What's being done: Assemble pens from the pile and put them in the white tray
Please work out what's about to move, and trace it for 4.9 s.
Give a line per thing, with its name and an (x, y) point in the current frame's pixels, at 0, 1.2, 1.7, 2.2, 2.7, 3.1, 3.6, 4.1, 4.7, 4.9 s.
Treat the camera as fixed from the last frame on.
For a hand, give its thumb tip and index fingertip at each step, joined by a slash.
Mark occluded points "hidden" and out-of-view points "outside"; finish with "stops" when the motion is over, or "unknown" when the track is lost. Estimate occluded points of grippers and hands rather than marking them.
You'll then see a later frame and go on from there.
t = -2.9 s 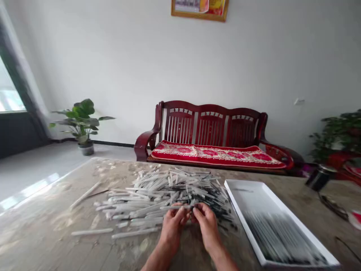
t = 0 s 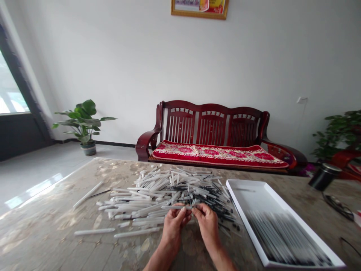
translucent white pen: (178, 208) (178, 209) (179, 209) (179, 208) (179, 208) (180, 210) (171, 203) (180, 198) (192, 201) (193, 203)
left hand: (187, 208)/(183, 207) (187, 209)/(182, 207) (187, 209)/(182, 207) (187, 209)/(184, 207) (185, 207)/(182, 208) (186, 210)/(183, 210) (175, 202)/(179, 203) (183, 205)/(186, 201) (188, 210)/(189, 205) (188, 212)/(190, 206)
right hand: (192, 206)/(192, 209) (195, 209)/(194, 210) (196, 208)/(193, 210) (197, 206)/(194, 211) (196, 210)/(193, 212) (198, 210)/(195, 216) (200, 208)/(193, 205) (197, 205)/(192, 205) (197, 192)/(198, 191) (196, 196)/(197, 194)

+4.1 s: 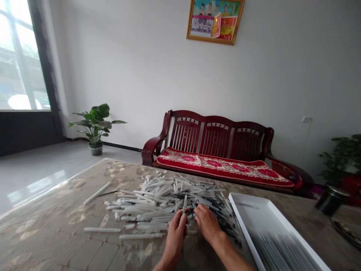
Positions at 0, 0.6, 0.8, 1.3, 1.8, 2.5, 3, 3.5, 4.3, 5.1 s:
translucent white pen: (184, 206) (196, 210) (196, 212) (199, 216) (197, 218) (188, 210) (192, 211) (197, 214) (202, 222) (252, 209)
left hand: (188, 213)/(189, 210) (191, 220)/(192, 215) (191, 221)/(193, 215) (188, 223)/(194, 218) (188, 223)/(193, 218) (183, 217)/(186, 213) (185, 219)/(189, 214) (187, 221)/(191, 216) (193, 224)/(197, 222) (188, 223)/(189, 212)
right hand: (199, 216)/(194, 216) (202, 201)/(202, 200) (200, 205)/(200, 204) (203, 210)/(204, 208) (211, 219)/(206, 214) (202, 216)/(197, 216) (204, 211)/(201, 207) (206, 213)/(201, 211) (206, 225)/(201, 223) (260, 214)/(256, 212)

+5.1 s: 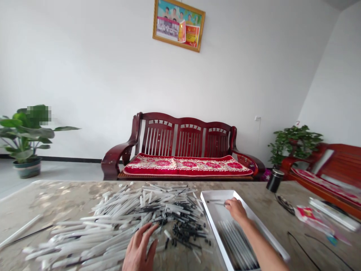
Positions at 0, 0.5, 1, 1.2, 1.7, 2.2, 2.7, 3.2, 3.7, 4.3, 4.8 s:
translucent white pen: (221, 203) (216, 200) (214, 198) (213, 199) (216, 201) stops
translucent white pen: hidden hidden hidden hidden (145, 251) (150, 250) (144, 241) (150, 236) (146, 241) (142, 239) (140, 243)
left hand: (155, 239)/(157, 226) (151, 242)/(155, 231) (151, 242)/(154, 233) (151, 240)/(154, 232) (163, 252)/(170, 254) (162, 242)/(166, 236) (148, 229)/(150, 232) (157, 233)/(157, 234) (147, 233)/(147, 235) (150, 235)/(146, 236) (156, 242)/(153, 243)
right hand: (227, 206)/(225, 205) (222, 204)/(219, 200) (218, 197)/(217, 197) (218, 196)/(219, 197) (187, 210)/(186, 210) (185, 217)/(183, 217) (190, 242)/(190, 238) (193, 237)/(191, 236) (179, 242)/(172, 244) (175, 239)/(169, 243) (154, 236)/(153, 218)

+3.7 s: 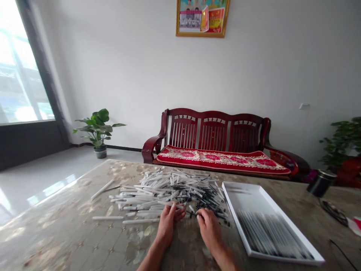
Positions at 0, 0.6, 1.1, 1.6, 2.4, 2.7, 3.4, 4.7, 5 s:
left hand: (176, 203)/(176, 205) (178, 204)/(175, 205) (183, 210)/(181, 211) (176, 206)/(174, 204) (183, 205)/(180, 204) (184, 206)/(181, 205) (184, 207)/(182, 207) (186, 209)/(184, 209) (186, 208)/(184, 210)
right hand: (201, 216)/(196, 217) (198, 213)/(193, 215) (182, 205)/(180, 193) (195, 217)/(187, 215) (192, 207)/(192, 207) (192, 207)/(192, 208) (192, 209)/(191, 209) (193, 210)/(191, 211) (194, 208)/(192, 217)

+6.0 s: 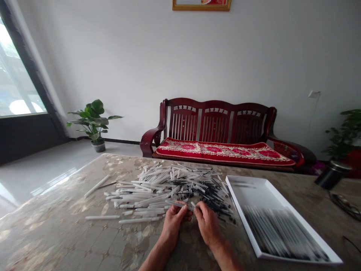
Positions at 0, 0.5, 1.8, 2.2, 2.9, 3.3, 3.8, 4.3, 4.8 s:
translucent white pen: (178, 204) (179, 203) (180, 201) (184, 203) (190, 204) (190, 206) (198, 215) (250, 192) (246, 188)
left hand: (188, 206)/(186, 207) (180, 201)/(183, 204) (177, 206)/(179, 202) (180, 209)/(183, 205) (182, 211)/(186, 207) (184, 210)/(187, 207) (191, 218)/(193, 215) (181, 209)/(184, 202) (181, 210)/(185, 207)
right hand: (195, 207)/(194, 213) (201, 201)/(197, 210) (196, 205)/(191, 198) (199, 201)/(194, 198) (196, 199)/(198, 199) (197, 200)/(198, 201) (203, 213)/(198, 214) (254, 195)/(248, 194) (257, 192)/(252, 192)

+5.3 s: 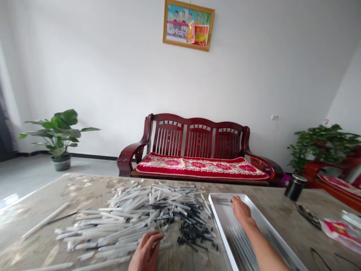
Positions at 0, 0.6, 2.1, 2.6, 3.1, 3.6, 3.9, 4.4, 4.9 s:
translucent white pen barrel: (159, 247) (159, 247) (156, 237) (155, 231) (156, 233) (155, 236) (150, 232) (154, 232) (154, 231)
left hand: (161, 242)/(164, 238) (150, 233)/(154, 241) (152, 227)/(151, 231) (148, 229)/(146, 231) (152, 229)/(152, 232) (167, 238)/(166, 240) (153, 230)/(151, 230) (153, 231)/(150, 231) (155, 231)/(152, 231)
right hand: (234, 205)/(231, 203) (207, 204)/(203, 203) (175, 216)/(171, 219) (174, 230)/(168, 231) (171, 233)/(163, 236) (162, 223)/(159, 214) (189, 213)/(189, 211) (185, 237)/(177, 235) (185, 238)/(180, 238)

